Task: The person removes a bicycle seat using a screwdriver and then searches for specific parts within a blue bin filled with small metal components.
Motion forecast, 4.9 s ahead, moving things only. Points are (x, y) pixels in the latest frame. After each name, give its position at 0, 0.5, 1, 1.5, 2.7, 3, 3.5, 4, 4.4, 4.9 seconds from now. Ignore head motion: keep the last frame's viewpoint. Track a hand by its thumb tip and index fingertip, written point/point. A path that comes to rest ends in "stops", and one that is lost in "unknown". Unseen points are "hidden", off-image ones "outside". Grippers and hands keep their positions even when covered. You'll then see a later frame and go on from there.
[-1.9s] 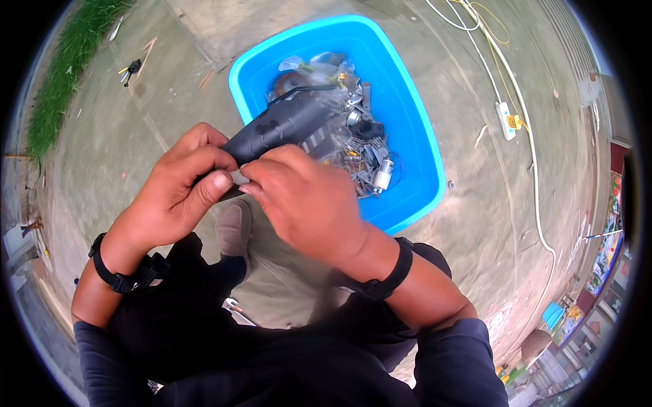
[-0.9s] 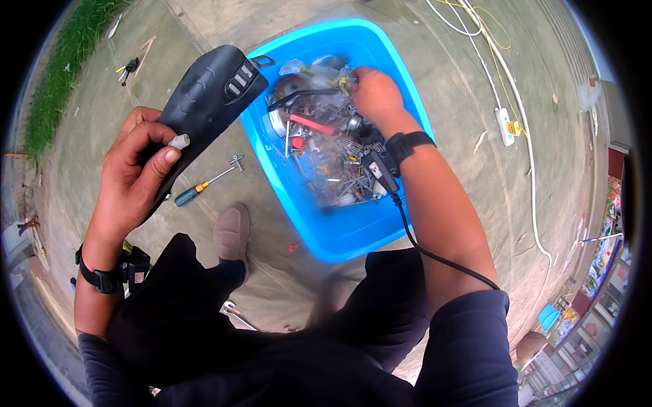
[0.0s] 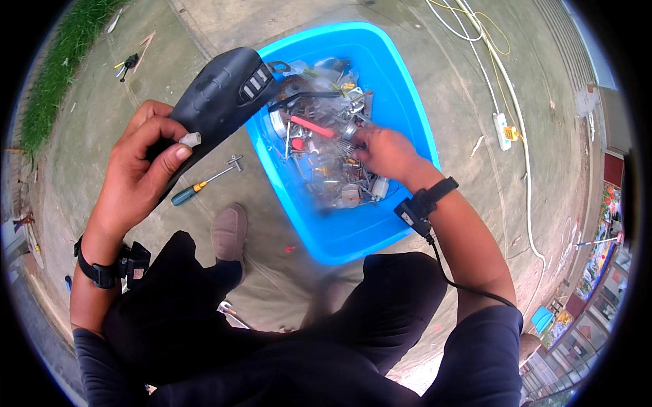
black plastic seat-like cover: (217, 102) (208, 105) (211, 98) (198, 100) (211, 95) (208, 96) (202, 97) (200, 102) (199, 102) (193, 101)
small whitish plastic sleeve: (192, 139) (186, 143) (191, 136) (178, 138) (193, 131) (189, 129) (185, 129) (182, 133) (181, 132) (175, 132)
round wire brush wheel with red back: (293, 92) (293, 92) (293, 92) (296, 97) (296, 163) stops
pile of small metal parts: (334, 142) (327, 147) (337, 140) (327, 149) (325, 137) (334, 126) (332, 132) (327, 137) (330, 130) (333, 134)
left hand: (188, 150)/(183, 143) (181, 154)/(176, 147) (185, 148)/(180, 140) (173, 149)/(169, 140) (186, 142)/(181, 134) (184, 140)/(179, 132) (179, 139)/(174, 134) (177, 142)/(172, 136) (177, 142)/(172, 136) (170, 141)/(165, 135)
right hand: (360, 159)/(358, 145) (338, 108)/(327, 94) (374, 184)/(365, 180) (317, 116)/(312, 72) (329, 146)/(320, 130) (310, 147)/(297, 137) (385, 175)/(371, 164) (334, 127)/(325, 114) (342, 147)/(337, 141) (376, 165)/(376, 163)

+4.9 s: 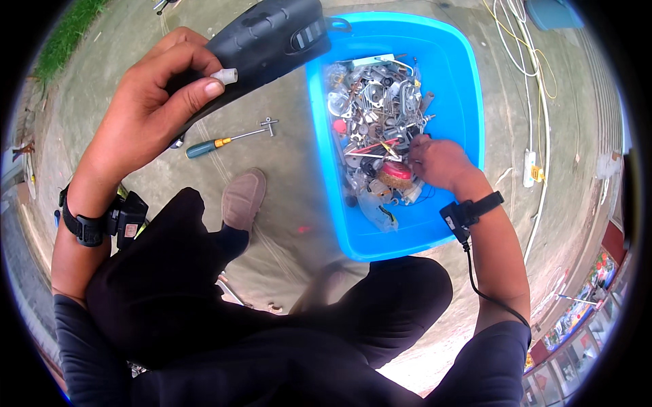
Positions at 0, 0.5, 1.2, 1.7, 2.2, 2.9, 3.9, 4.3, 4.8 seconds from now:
right hand: (415, 167)/(413, 164) (378, 96)/(372, 75) (353, 136)/(356, 118) (354, 92)/(339, 67) (353, 116)/(347, 105) (375, 131)/(363, 111) (353, 128)/(353, 115) (392, 163)/(386, 146) (360, 135)/(355, 123)

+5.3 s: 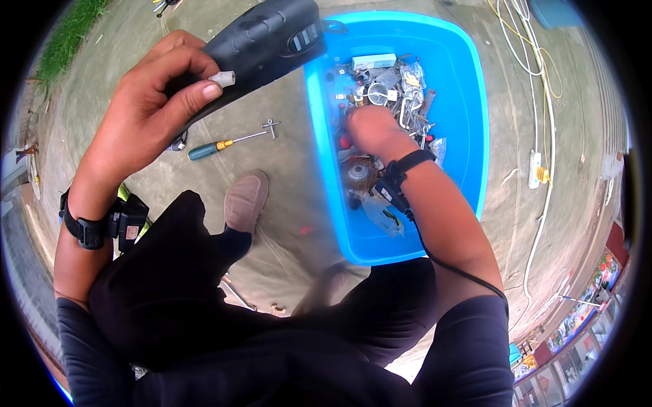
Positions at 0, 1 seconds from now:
black plastic seat-like cover: (257, 47) (232, 50)
small whitish plastic sleeve: (224, 78) (209, 75)
left hand: (214, 90)/(207, 81) (202, 84)/(196, 76)
right hand: (354, 135)/(354, 136) (356, 125)/(355, 122)

